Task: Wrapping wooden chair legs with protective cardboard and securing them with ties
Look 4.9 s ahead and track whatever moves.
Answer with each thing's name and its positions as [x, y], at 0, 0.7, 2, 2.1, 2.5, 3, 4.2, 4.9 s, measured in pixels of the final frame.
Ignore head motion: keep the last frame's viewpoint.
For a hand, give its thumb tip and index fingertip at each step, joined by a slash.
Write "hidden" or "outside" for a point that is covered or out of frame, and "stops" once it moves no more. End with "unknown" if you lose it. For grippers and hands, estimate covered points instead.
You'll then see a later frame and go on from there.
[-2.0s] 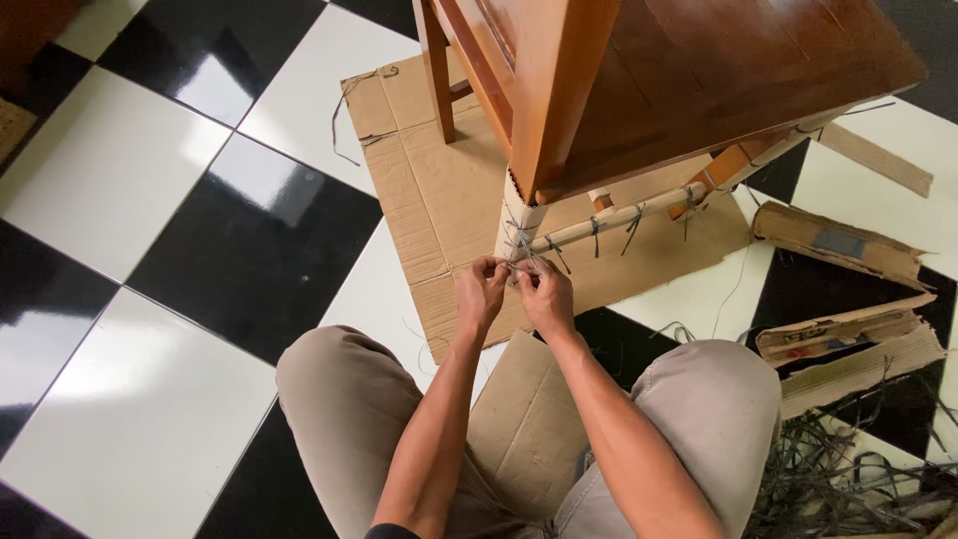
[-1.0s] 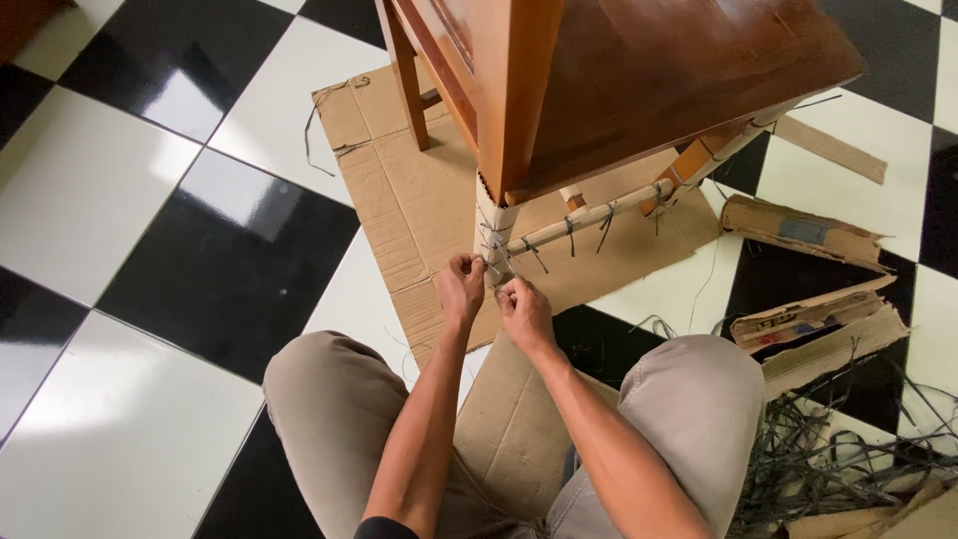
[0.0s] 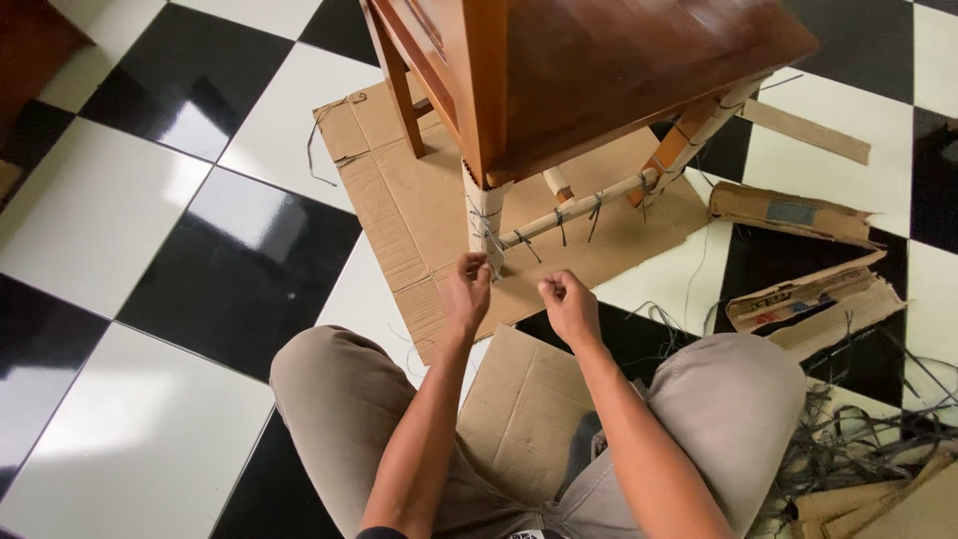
thin black plastic tie: hidden hidden hidden hidden [697, 361] [590, 339] [536, 341] [506, 342]
left hand: [489, 266]/[487, 259] [549, 357]/[548, 354] [570, 368]/[571, 363] [573, 368]/[573, 363] [572, 367]/[573, 362] [587, 336]/[585, 336] [543, 348]/[544, 356] [505, 346]/[505, 344]
right hand: [542, 286]/[546, 284] [600, 369]/[599, 366] [676, 382]/[694, 375] [678, 385]/[693, 378] [679, 370]/[689, 357] [580, 370]/[581, 349] [542, 337]/[544, 339] [511, 335]/[511, 341]

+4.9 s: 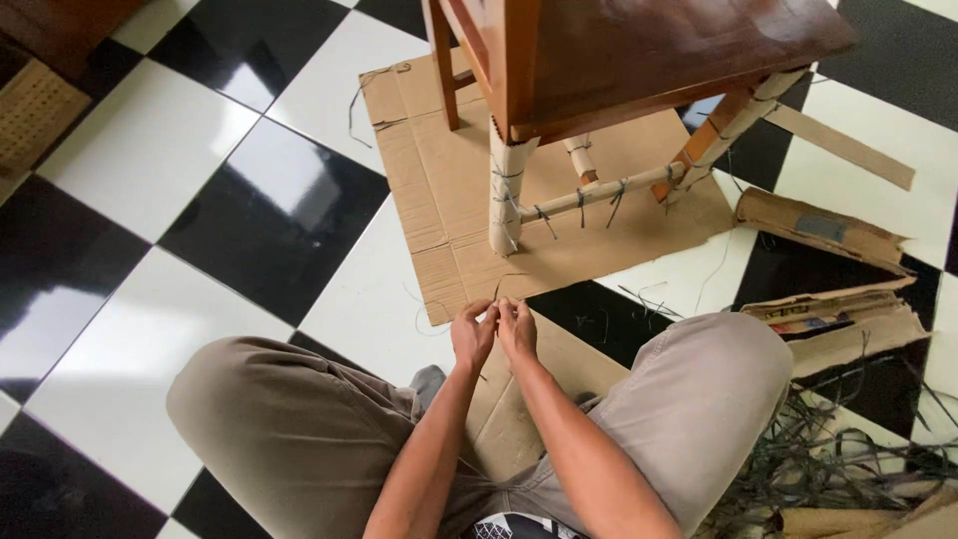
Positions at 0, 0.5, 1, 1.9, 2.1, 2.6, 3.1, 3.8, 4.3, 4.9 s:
thin black plastic tie: [495, 304] [487, 305] [507, 307] [534, 269] [534, 263] [533, 244] [518, 233] [489, 237] [485, 224] [485, 239]
left hand: [493, 305]/[494, 305] [487, 301]/[490, 296] [494, 283]/[492, 277] [510, 238]/[480, 209] [509, 231]/[485, 214] [502, 220]/[486, 209] [498, 242]/[481, 219] [482, 228]/[491, 223] [475, 214]/[479, 212] [477, 236]/[477, 236]
right hand: [501, 297]/[503, 306] [498, 301]/[497, 308] [515, 316]/[516, 321] [543, 278]/[540, 285] [543, 265]/[535, 275] [541, 251]/[536, 257] [531, 232]/[527, 238] [498, 229]/[498, 234] [495, 253]/[498, 236] [490, 267]/[488, 249]

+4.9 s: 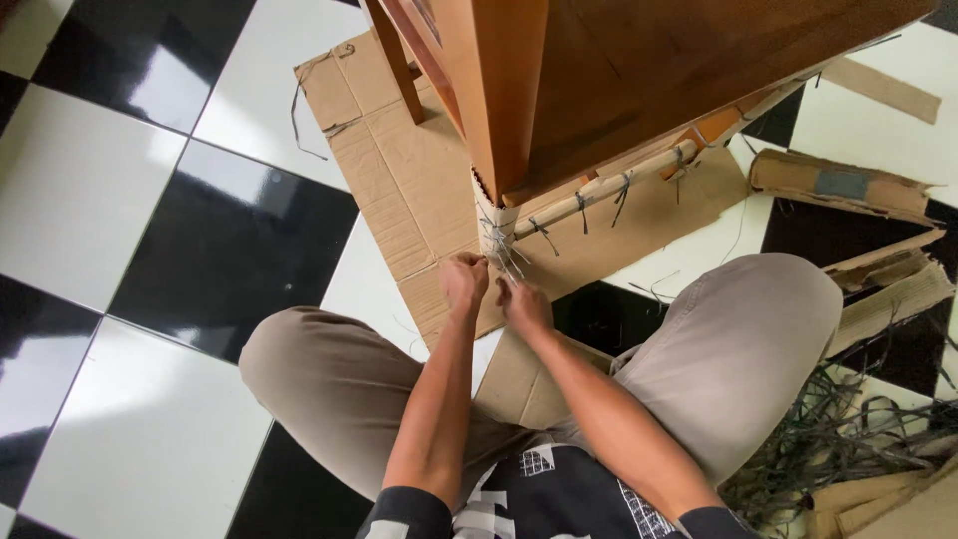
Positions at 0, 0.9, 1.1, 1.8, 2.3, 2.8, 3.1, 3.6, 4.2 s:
thin black plastic tie: [493, 266] [481, 274] [484, 273] [491, 270] [495, 268] [503, 274] [505, 285] [508, 282] [507, 277]
left hand: [484, 266]/[484, 264] [480, 272]/[472, 273] [481, 271]/[479, 270] [501, 255]/[500, 255] [500, 269]/[496, 271] [502, 280]/[496, 283] [507, 285]/[500, 289] [511, 282]/[503, 286] [513, 285]/[510, 288]
right hand: [503, 298]/[497, 276] [485, 297]/[486, 293] [478, 295]/[482, 290] [495, 283]/[480, 282] [484, 312]/[483, 308] [493, 327]/[500, 305] [502, 335]/[510, 312] [510, 337]/[511, 322] [513, 278]/[510, 274]

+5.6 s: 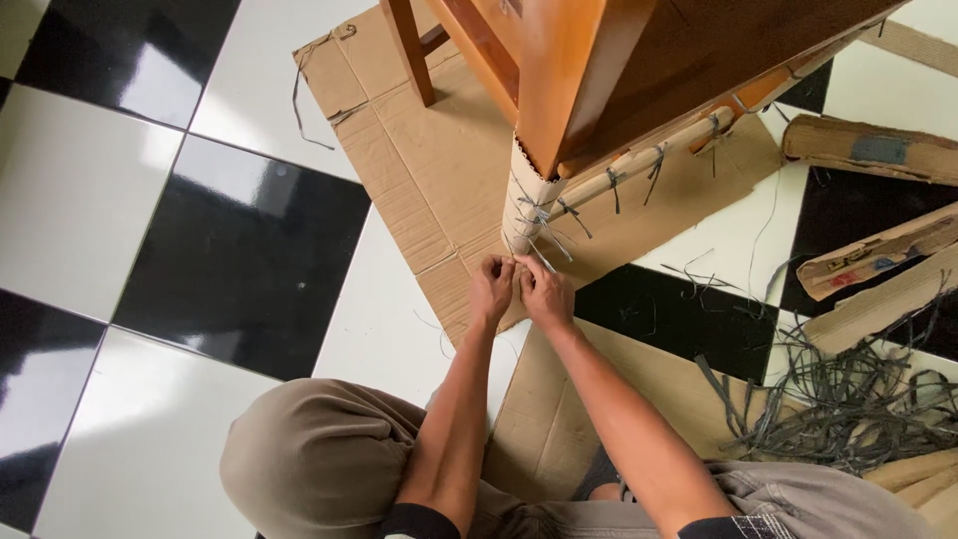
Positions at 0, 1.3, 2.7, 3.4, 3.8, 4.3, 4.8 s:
left hand: [510, 262]/[512, 269] [512, 255]/[514, 250] [493, 241]/[493, 241] [497, 251]/[496, 255] [523, 260]/[521, 265] [526, 264]/[524, 265] [519, 271]/[516, 258]
right hand: [527, 274]/[515, 262] [521, 264]/[516, 258] [537, 267]/[525, 257] [545, 259]/[535, 251] [521, 283]/[522, 280] [528, 253]/[530, 260] [520, 255]/[519, 252]

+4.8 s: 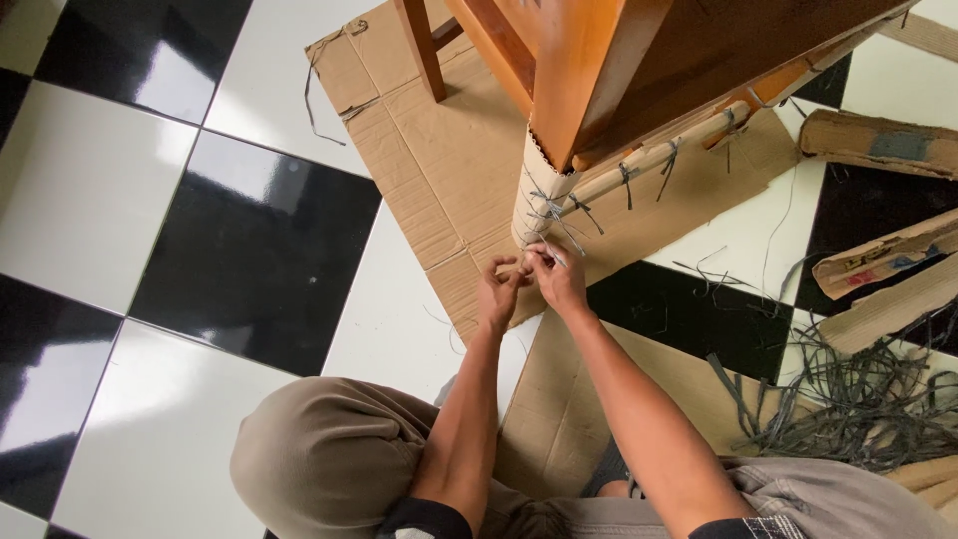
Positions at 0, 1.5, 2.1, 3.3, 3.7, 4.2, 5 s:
brown wooden chair: [629, 67] [629, 67] [629, 67] [629, 67] [629, 67] [629, 67] outside
thin black plastic tie: [525, 259] [526, 244] [524, 251] [523, 245] [523, 248] [616, 161] [616, 161]
left hand: [525, 272]/[522, 259] [519, 250]/[523, 256] [517, 253]/[519, 255] [510, 240]/[510, 239] [505, 241]/[507, 237] [471, 121]/[464, 110] outside
right hand: [525, 256]/[524, 253] [532, 254]/[530, 250] [532, 259]/[526, 251] [533, 261]/[532, 262] [536, 275]/[537, 271] [643, 179]/[642, 174] [669, 119]/[778, 95]

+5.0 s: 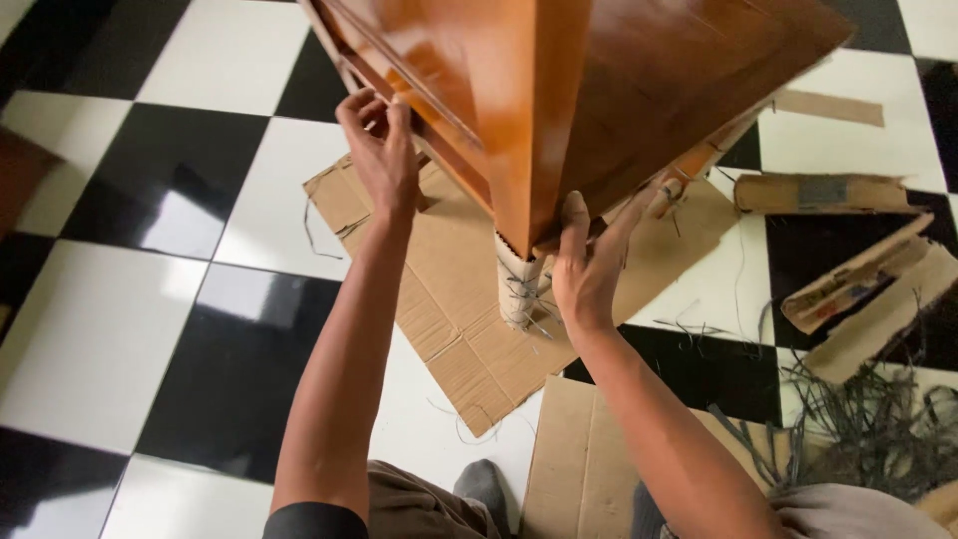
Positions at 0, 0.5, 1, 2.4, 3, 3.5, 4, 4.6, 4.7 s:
brown wooden chair: [546, 105] [524, 70] [508, 62] [522, 36] [519, 32] [505, 35] [496, 57] [519, 70] [521, 74]
large flat creased cardboard sheet: [486, 255] [486, 214] [485, 193] [494, 188] [491, 183] [493, 172] [488, 210] [507, 215] [508, 219]
left hand: [400, 104]/[380, 95] [423, 90]/[404, 80] [386, 119]/[374, 109] [359, 73]/[372, 70] [359, 63]/[381, 81] [400, 122]/[394, 142] [511, 179]/[486, 177] [561, 180]/[523, 192] [565, 177]/[528, 188]
right hand: [575, 207]/[653, 179] [610, 107]/[639, 63] [658, 78]/[663, 40] [612, 120]/[671, 67] [574, 163]/[623, 97] [644, 96]/[665, 17] [668, 60]/[698, 13] [648, 65]/[682, 30] [650, 61]/[679, 25]

